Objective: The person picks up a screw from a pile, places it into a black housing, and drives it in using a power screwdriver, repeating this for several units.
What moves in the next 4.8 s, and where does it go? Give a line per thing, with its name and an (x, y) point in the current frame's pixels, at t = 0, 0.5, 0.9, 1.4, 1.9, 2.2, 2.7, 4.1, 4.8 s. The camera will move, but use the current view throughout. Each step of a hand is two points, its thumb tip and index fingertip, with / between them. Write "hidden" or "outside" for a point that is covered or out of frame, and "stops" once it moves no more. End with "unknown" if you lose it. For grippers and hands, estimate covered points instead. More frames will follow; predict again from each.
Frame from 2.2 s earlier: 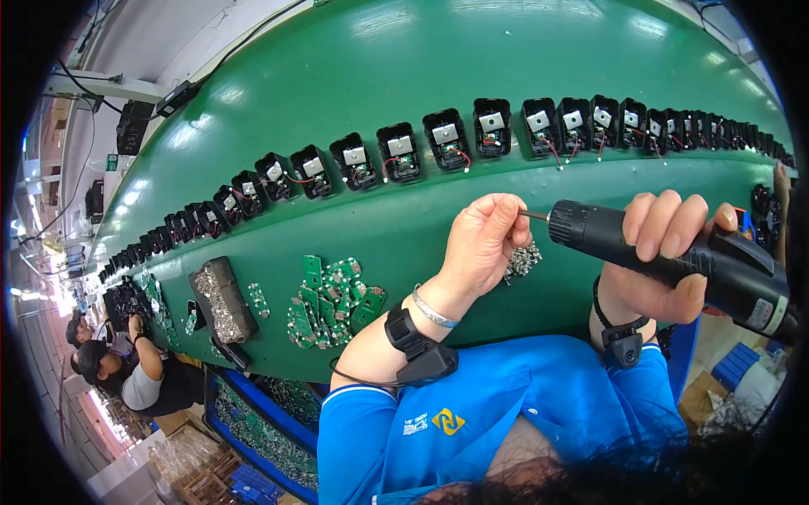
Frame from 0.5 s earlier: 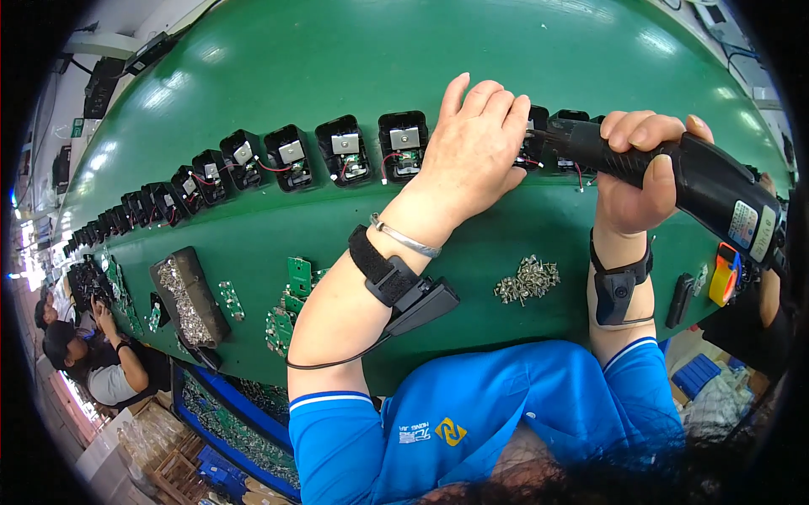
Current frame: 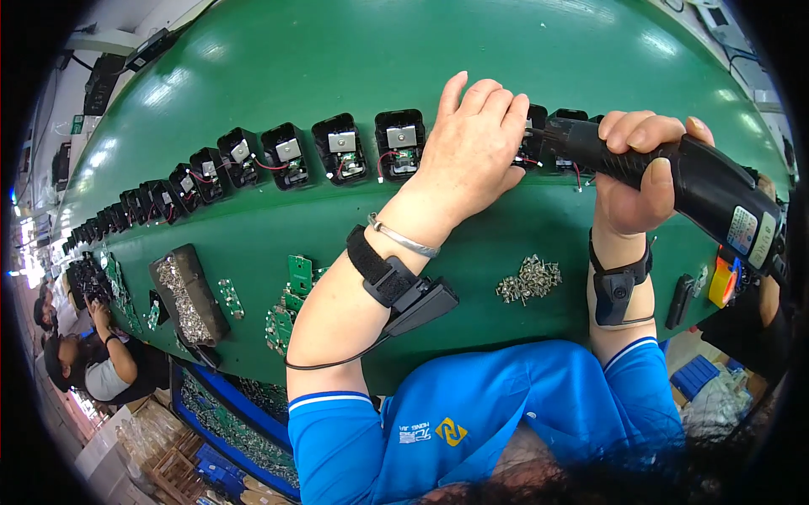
black power screwdriver: (670, 170) (660, 166) (623, 152) (641, 165) (629, 156) (623, 153) (602, 146) (726, 268) (747, 282)
small silver screw: hidden hidden hidden hidden hidden hidden hidden (552, 248) (591, 249)
right hand: (668, 175)/(695, 116) (653, 172)/(684, 113) (566, 130)/(616, 101) (627, 163)/(672, 104) (612, 159)/(645, 97) (595, 144)/(645, 91) (560, 143)/(598, 97) (732, 277)/(747, 222) (761, 308)/(776, 227)

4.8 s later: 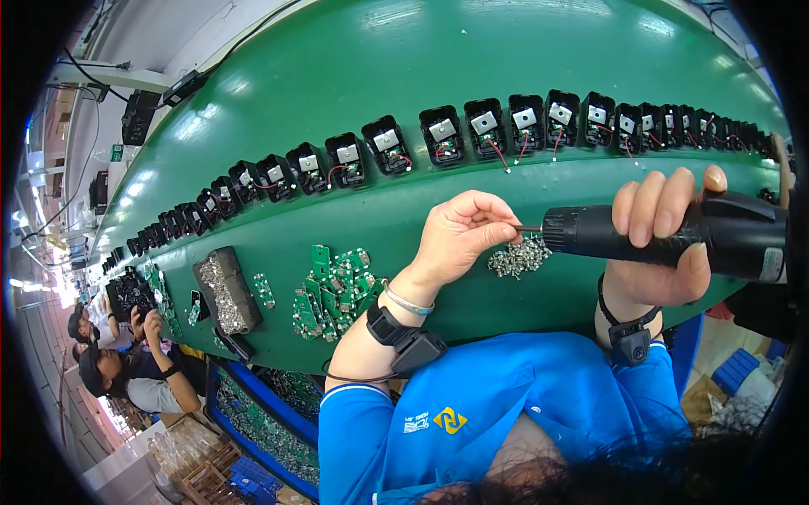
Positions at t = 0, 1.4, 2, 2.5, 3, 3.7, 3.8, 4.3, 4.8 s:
black power screwdriver: (676, 235) (694, 217) (606, 141) (598, 137) (599, 139) (599, 141) (598, 139) (597, 136) (711, 210)
small silver screw: (517, 229) (545, 216) (473, 130) hidden hidden hidden hidden hidden hidden
left hand: (508, 230)/(506, 215) (537, 217)/(544, 207) (490, 161)/(487, 100) (493, 154)/(494, 101) (492, 152)/(496, 99) (498, 149)/(501, 97) (498, 148)/(500, 97) (499, 144)/(498, 97) (546, 222)/(560, 209)
right hand: (705, 267)/(715, 156) (731, 239)/(732, 146) (606, 151)/(628, 87) (598, 143)/(617, 85) unknown

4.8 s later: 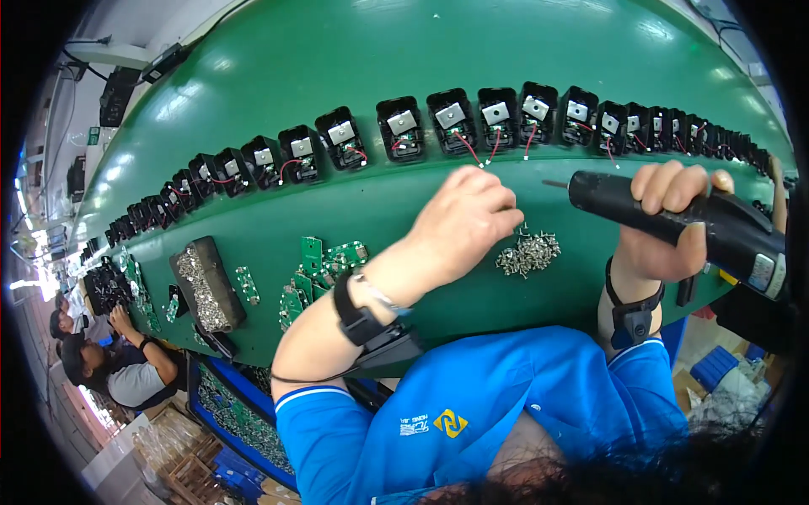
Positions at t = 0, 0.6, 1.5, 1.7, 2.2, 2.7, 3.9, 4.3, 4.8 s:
black power screwdriver: (683, 221) (702, 243) (701, 240) (701, 223) (646, 159) (618, 143) (601, 151) (630, 139) (715, 241)
small silver screw: hidden (530, 211) (535, 218) (539, 212) (500, 125) hidden hidden hidden hidden
left hand: (501, 231)/(515, 217) (523, 218)/(527, 205) (528, 213)/(537, 216) (533, 207)/(534, 212) (484, 159)/(490, 91) (487, 149)/(494, 94) (495, 142)/(498, 96) (497, 142)/(498, 88) (556, 234)/(561, 224)
right hand: (699, 239)/(725, 164) (716, 259)/(734, 193) (731, 277)/(744, 188) (738, 256)/(743, 167) (655, 172)/(674, 107) (623, 152)/(643, 96) (559, 155)/(594, 111) (589, 131)/(622, 65) (713, 251)/(733, 202)

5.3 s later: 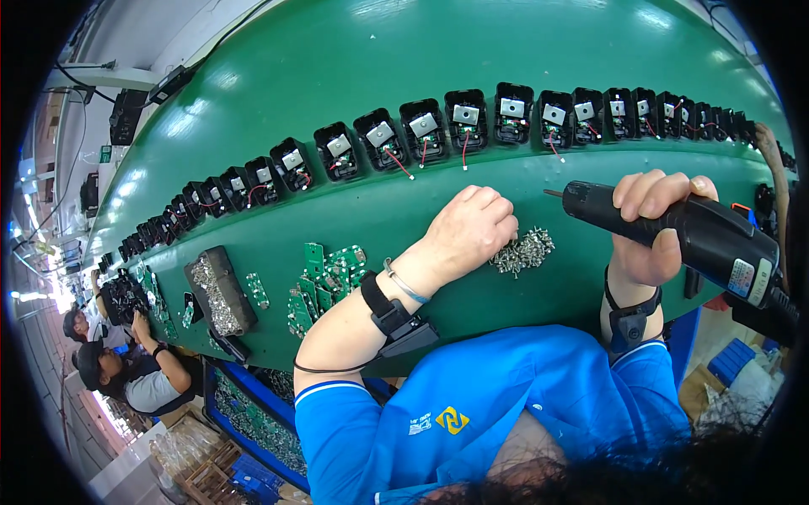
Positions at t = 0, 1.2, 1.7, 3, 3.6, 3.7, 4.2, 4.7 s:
black power screwdriver: (673, 227) (695, 228) (669, 197) (588, 146) (578, 149) (574, 147) (727, 207) (750, 232)
small silver screw: (514, 236) (517, 208) (490, 179) hidden hidden hidden hidden hidden
left hand: (507, 237)/(507, 227) (509, 201)/(520, 206) (488, 168)/(494, 162) (482, 145)/(488, 94) (486, 143)/(490, 98) (486, 143)/(489, 96) (496, 168)/(513, 120) (579, 243)/(588, 239)
right hand: (671, 244)/(696, 173) (731, 278)/(745, 165) (708, 243)/(723, 125) (592, 155)/(632, 79) (546, 159)/(585, 101) (538, 158)/(574, 103) unknown

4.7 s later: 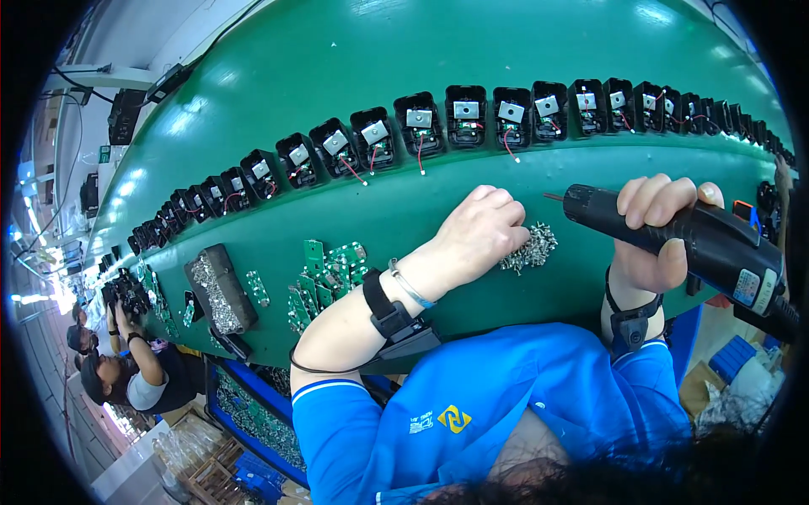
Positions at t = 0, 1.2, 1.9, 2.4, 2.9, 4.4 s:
black power screwdriver: (676, 234) (694, 233) (679, 236) (657, 190) (574, 136) (585, 121)
small silver screw: hidden (515, 216) (517, 217) (490, 165) (446, 127) hidden
left hand: (511, 241)/(521, 237) (497, 214)/(505, 206) (510, 213)/(519, 219) (473, 171)/(464, 128) (470, 149)/(466, 93) (481, 141)/(475, 92)
right hand: (678, 259)/(709, 180) (733, 271)/(742, 172) (715, 283)/(734, 174) (691, 222)/(707, 115) (584, 149)/(602, 75) (523, 118)/(542, 55)

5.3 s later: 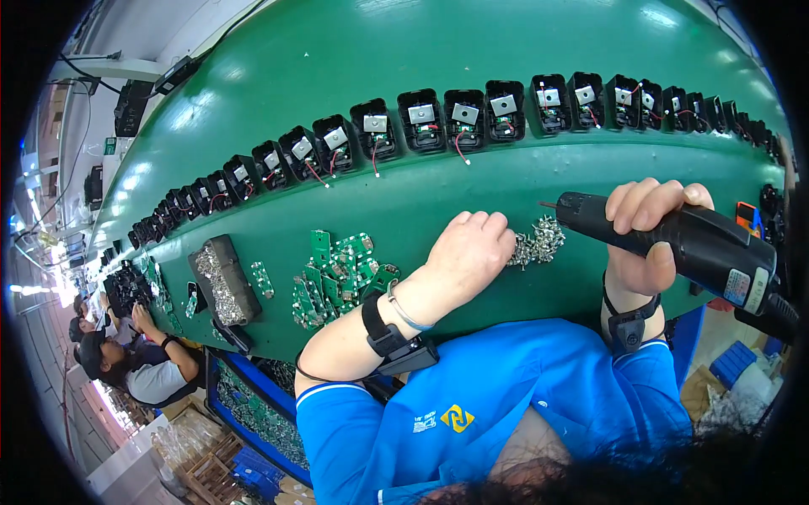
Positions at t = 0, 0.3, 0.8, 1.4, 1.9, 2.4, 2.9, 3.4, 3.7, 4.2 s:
black power screwdriver: (670, 237) (675, 237) (677, 236) (685, 211) (604, 157) (542, 142) (539, 145) (527, 148) (535, 135) (695, 237)
small silver screw: hidden (503, 234) (498, 230) (519, 232) (454, 137) hidden hidden hidden hidden hidden
left hand: (503, 250)/(502, 241) (496, 245)/(494, 238) (485, 235)/(495, 230) (514, 240)/(515, 234) (444, 157)/(453, 105) (457, 149)/(464, 100) unknown
right hand: (668, 263)/(690, 182) (678, 263)/(702, 184) (722, 293)/(736, 164) (728, 242)/(716, 119) (623, 184)/(646, 93) (548, 153)/(576, 87) (537, 159)/(575, 85) (512, 162)/(546, 101) (494, 142)/(518, 80) (711, 274)/(738, 198)

